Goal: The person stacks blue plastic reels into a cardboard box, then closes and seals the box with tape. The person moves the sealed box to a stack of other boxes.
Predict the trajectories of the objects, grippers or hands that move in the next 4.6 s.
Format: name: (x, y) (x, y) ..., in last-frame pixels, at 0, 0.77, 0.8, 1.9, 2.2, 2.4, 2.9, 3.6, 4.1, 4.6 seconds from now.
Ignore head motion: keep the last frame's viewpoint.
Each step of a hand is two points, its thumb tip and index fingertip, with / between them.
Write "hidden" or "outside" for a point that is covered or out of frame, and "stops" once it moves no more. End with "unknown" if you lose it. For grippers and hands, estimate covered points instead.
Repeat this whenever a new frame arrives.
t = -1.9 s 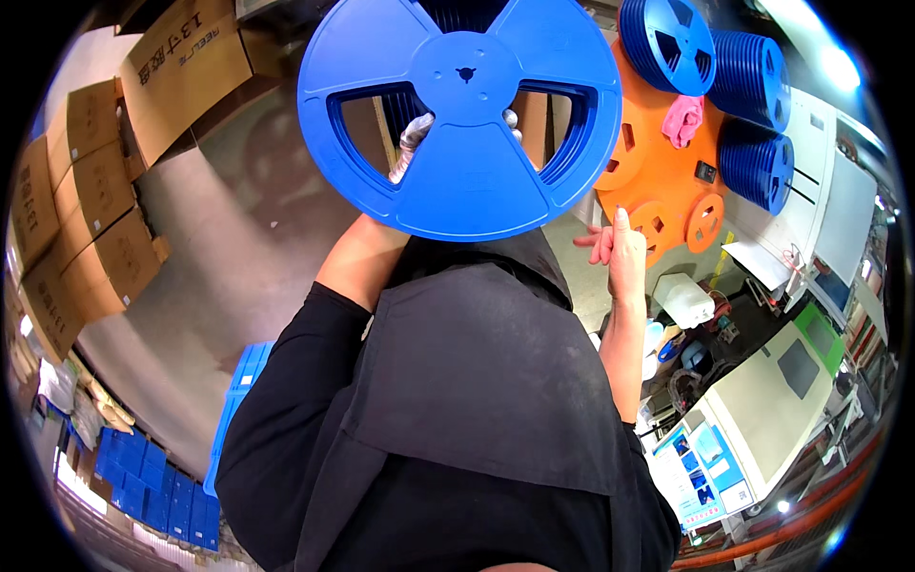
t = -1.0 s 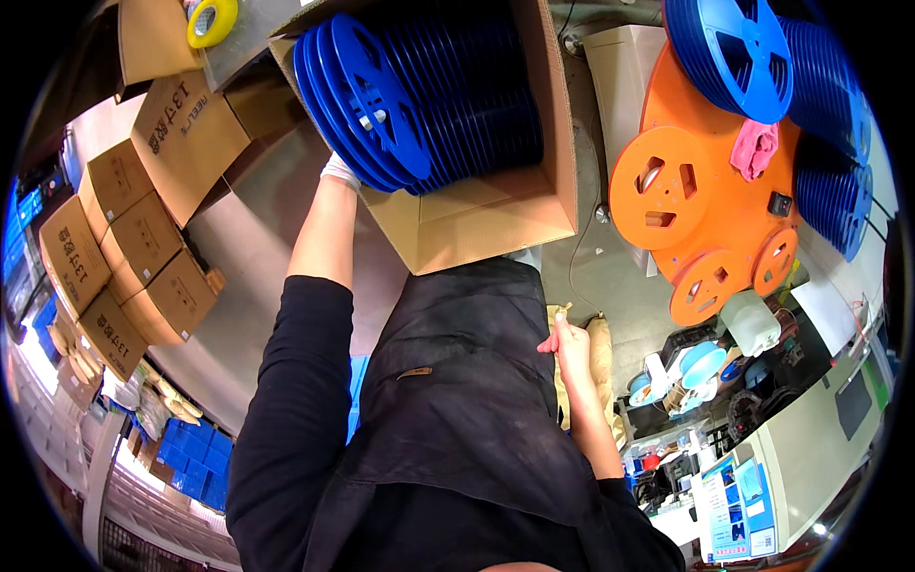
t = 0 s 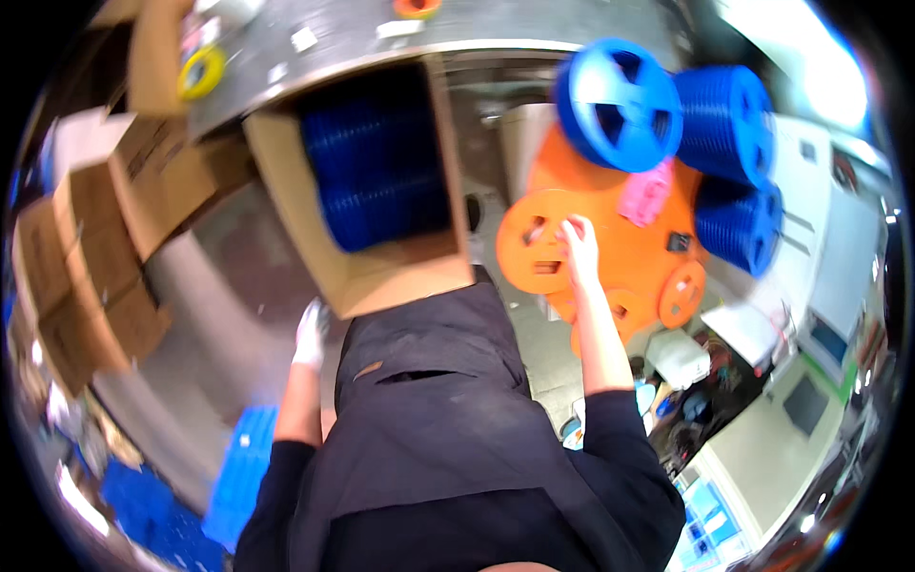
blue plastic reel: (623, 106) (618, 108) (618, 110) (464, 254) (463, 250) (466, 245) (455, 259) (285, 281) (279, 268) (239, 293)
blue plastic reel: hidden (614, 111) (615, 113) (468, 262) (468, 258) (470, 258) (508, 290) (548, 283) (549, 280) (558, 258)
blue plastic reel: hidden (611, 114) (611, 116) (472, 267) (473, 263) (474, 265) (543, 293) (557, 287) (556, 283) (564, 265)
left hand: (319, 302)/(323, 296) (369, 329)/(367, 319) (367, 326)/(365, 317) (283, 246)/(285, 223) (293, 254)/(277, 224) (318, 250)/(300, 220) (465, 284)/(409, 204) (266, 322)/(346, 258) (254, 290)/(342, 255) (222, 335)/(282, 257)
right hand: (567, 222)/(568, 218) (568, 147)/(581, 132) (568, 144)/(583, 131) (632, 319)/(587, 318) (635, 304)/(586, 304) (632, 297)/(585, 298) (541, 356)/(504, 314) (625, 326)/(603, 302) (648, 333)/(615, 306) (684, 370)/(646, 342)

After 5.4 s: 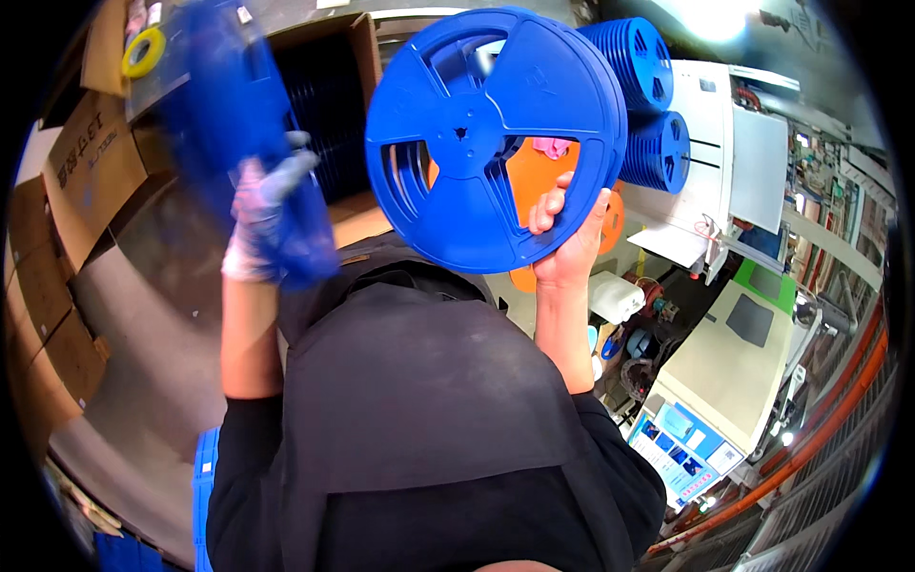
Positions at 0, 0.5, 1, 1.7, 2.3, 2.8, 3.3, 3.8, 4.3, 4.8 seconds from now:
blue plastic reel: (246, 143) (418, 121) (247, 168) (249, 138) hidden hidden hidden hidden hidden hidden
blue plastic reel: (479, 137) (509, 138) (457, 173) (449, 185) (399, 163) (411, 172) (421, 137) (401, 133) (300, 169) (279, 154)
blue plastic reel: (495, 142) (527, 142) (484, 185) (474, 204) (426, 174) (433, 177) (436, 143) (465, 127) (512, 174) (507, 157)
left hand: (302, 163)/(286, 118) (413, 162)/(353, 99) (251, 168)/(258, 172) (241, 164)/(253, 167) (384, 177)/(381, 165) (323, 162)/(320, 152) (225, 204)/(186, 181) (405, 173)/(360, 121) (288, 214)/(356, 167) (257, 187)/(344, 146)
right hand: (613, 194)/(563, 180) (596, 189)/(546, 174) (559, 195)/(520, 194) (553, 218)/(514, 213) (558, 202)/(510, 200) (571, 214)/(520, 209) (572, 175)/(534, 171) (509, 213)/(442, 180) (556, 188)/(536, 174) (596, 200)/(562, 183)

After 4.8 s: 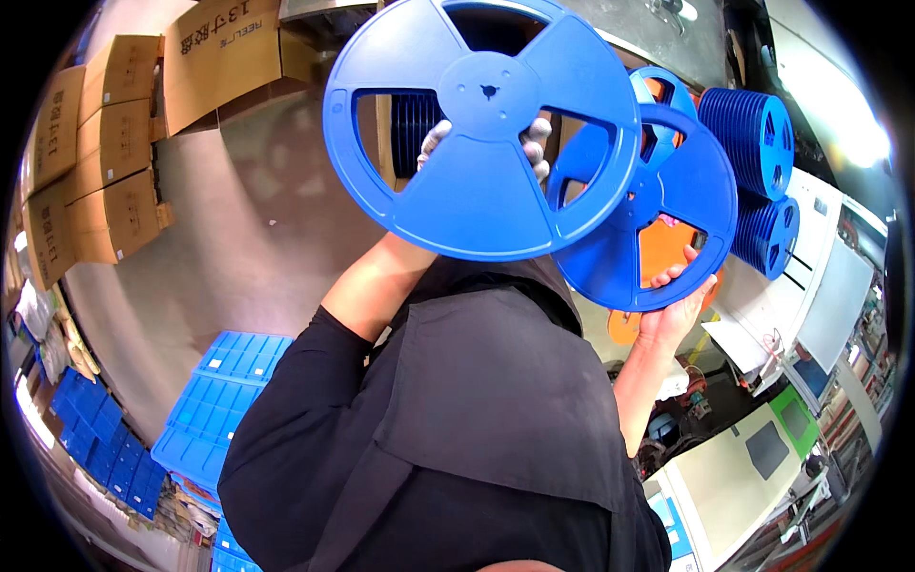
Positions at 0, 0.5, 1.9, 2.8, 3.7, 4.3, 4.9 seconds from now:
blue plastic reel: (485, 106) (359, 87) (504, 105) (387, 114) (379, 85) (396, 78) hidden
blue plastic reel: (642, 203) (619, 177) (610, 199) stops
cardboard box: (415, 129) (415, 129) (415, 129) (415, 129) (415, 129) (415, 129) (459, 114)
left hand: (454, 124)/(543, 130) (310, 143)/(396, 80) (467, 116)/(542, 128) (405, 125)/(396, 111) (393, 83)/(392, 89) (390, 64)/(390, 59) (378, 158)/(371, 147)
right hand: (714, 276)/(691, 249) (697, 283)/(692, 265) (662, 227)/(662, 208) (555, 246)/(551, 237) (531, 245)/(526, 239) (525, 218)/(527, 209) (530, 151)/(539, 144)

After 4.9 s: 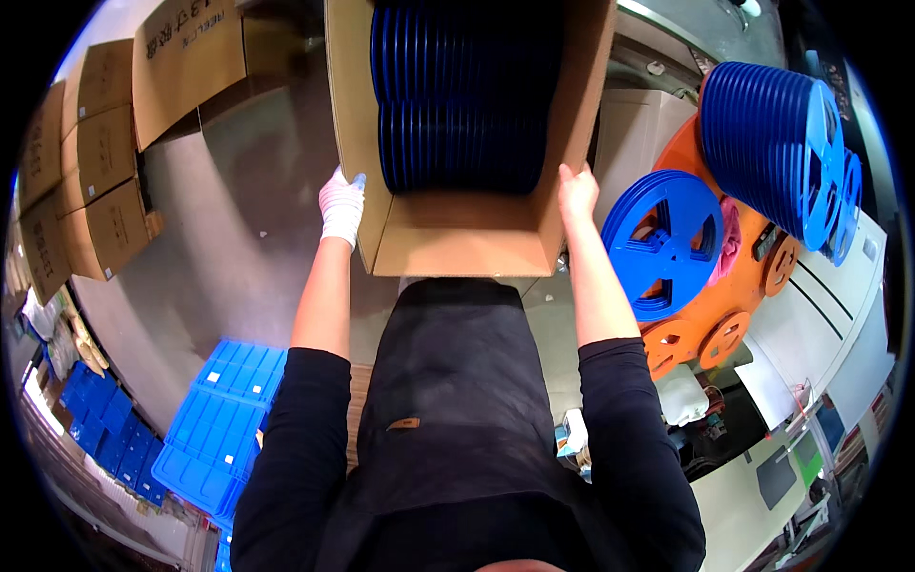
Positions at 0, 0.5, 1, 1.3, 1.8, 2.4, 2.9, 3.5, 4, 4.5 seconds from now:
cardboard box: (463, 126) (452, 156) (439, 162) stops
left hand: (361, 177)/(353, 163) (358, 215)/(348, 196) (344, 245)/(335, 224) (333, 244)/(332, 221) (337, 253)/(334, 232) stops
right hand: (563, 168)/(574, 158) (545, 212)/(555, 197) (508, 219)/(526, 195) (509, 196)/(532, 186) (520, 201)/(523, 198) (512, 200)/(513, 189) (500, 194)/(499, 187) (486, 194)/(485, 188) (473, 190)/(471, 184) (462, 187)/(459, 180)

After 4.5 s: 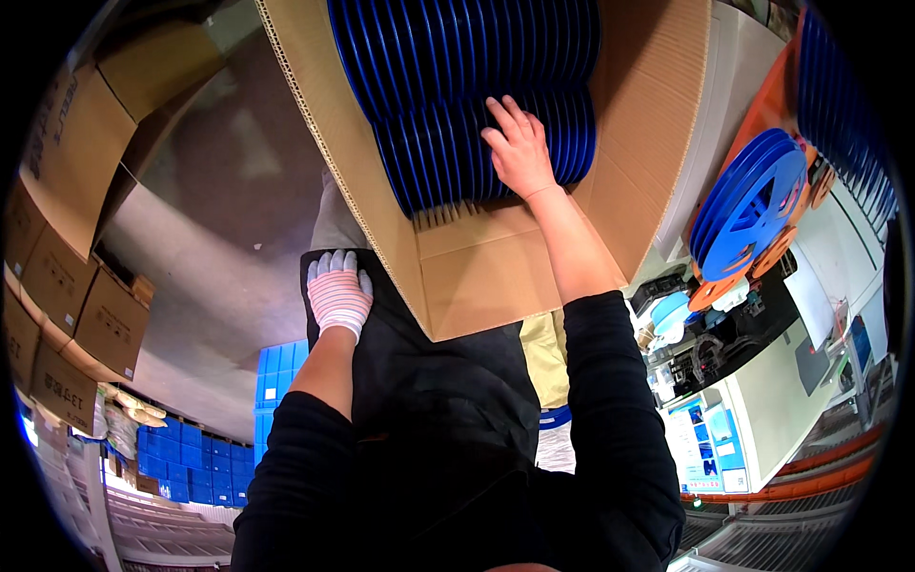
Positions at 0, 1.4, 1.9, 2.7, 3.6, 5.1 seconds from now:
blue plastic reel: hidden hidden hidden hidden (525, 193) (664, 160)
left hand: (364, 275)/(350, 254) (365, 273)/(351, 253) (364, 273)/(351, 253) (362, 273)/(349, 252) (345, 267)/(335, 241) (593, 348)/(583, 346)
right hand: (498, 143)/(494, 137) (452, 157)/(443, 151) (435, 161)/(425, 156) (414, 173)/(398, 162) (568, 270)/(575, 248) (686, 241)/(695, 223)

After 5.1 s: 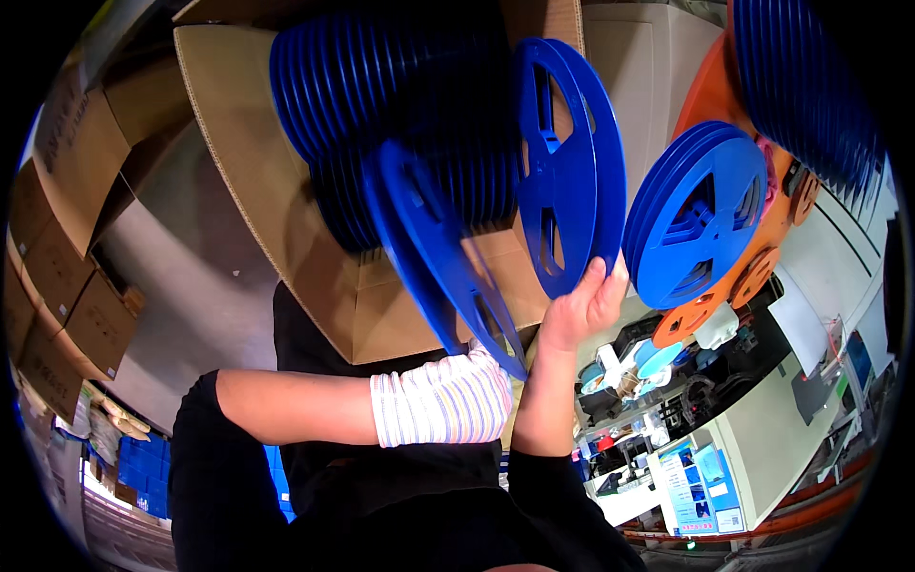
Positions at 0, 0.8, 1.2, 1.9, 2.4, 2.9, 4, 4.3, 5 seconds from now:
blue plastic reel: (566, 172) (503, 241) (528, 229) (429, 178) (435, 173) (401, 165) hidden hidden hidden
cardboard box: (393, 169) (393, 169) (393, 169) (393, 169) (393, 169) (393, 169) (401, 152) (398, 136) (398, 126)
left hand: (481, 373)/(468, 370) (461, 308)/(493, 279) (376, 175)/(380, 140) (417, 236)/(414, 212) (414, 240)/(416, 214) (423, 272)/(411, 248) (284, 106)/(316, 71) (297, 113)/(300, 101) outside
right hand: (600, 257)/(611, 237) (575, 364)/(546, 332) (613, 352)/(575, 333) (507, 315)/(484, 273) (496, 307)/(471, 278) (426, 263)/(441, 234) (383, 193)/(431, 199) (386, 213)/(424, 201) (441, 109)/(476, 78)

